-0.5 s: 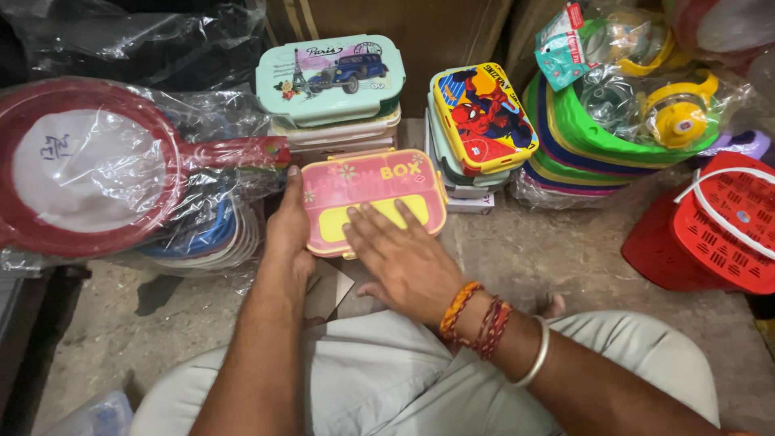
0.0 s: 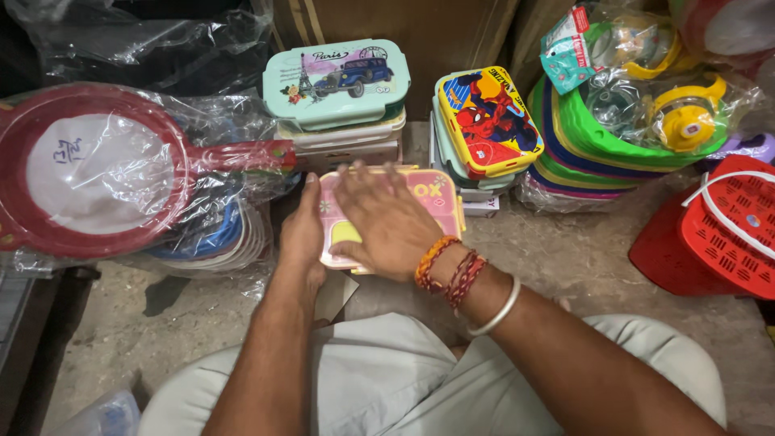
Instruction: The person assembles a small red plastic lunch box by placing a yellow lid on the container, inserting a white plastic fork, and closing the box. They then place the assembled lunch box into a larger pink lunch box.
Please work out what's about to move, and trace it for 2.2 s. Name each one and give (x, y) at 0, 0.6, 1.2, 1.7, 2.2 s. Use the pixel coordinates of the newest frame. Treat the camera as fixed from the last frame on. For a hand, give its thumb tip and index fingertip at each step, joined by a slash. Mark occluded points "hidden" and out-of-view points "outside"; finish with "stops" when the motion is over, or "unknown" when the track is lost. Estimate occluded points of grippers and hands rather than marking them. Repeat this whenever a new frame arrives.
pink lunch box with yellow latches: (390, 216) (382, 212) (380, 202) (402, 206) (383, 206)
left hand: (311, 179)/(336, 194) (326, 196)/(343, 196) (303, 189)/(329, 198) (382, 235)/(368, 180) (375, 234)/(352, 198)
right hand: (333, 249)/(338, 182) (424, 240)/(407, 192) (425, 218)/(410, 179) (388, 230)/(366, 188) (392, 231)/(417, 163)

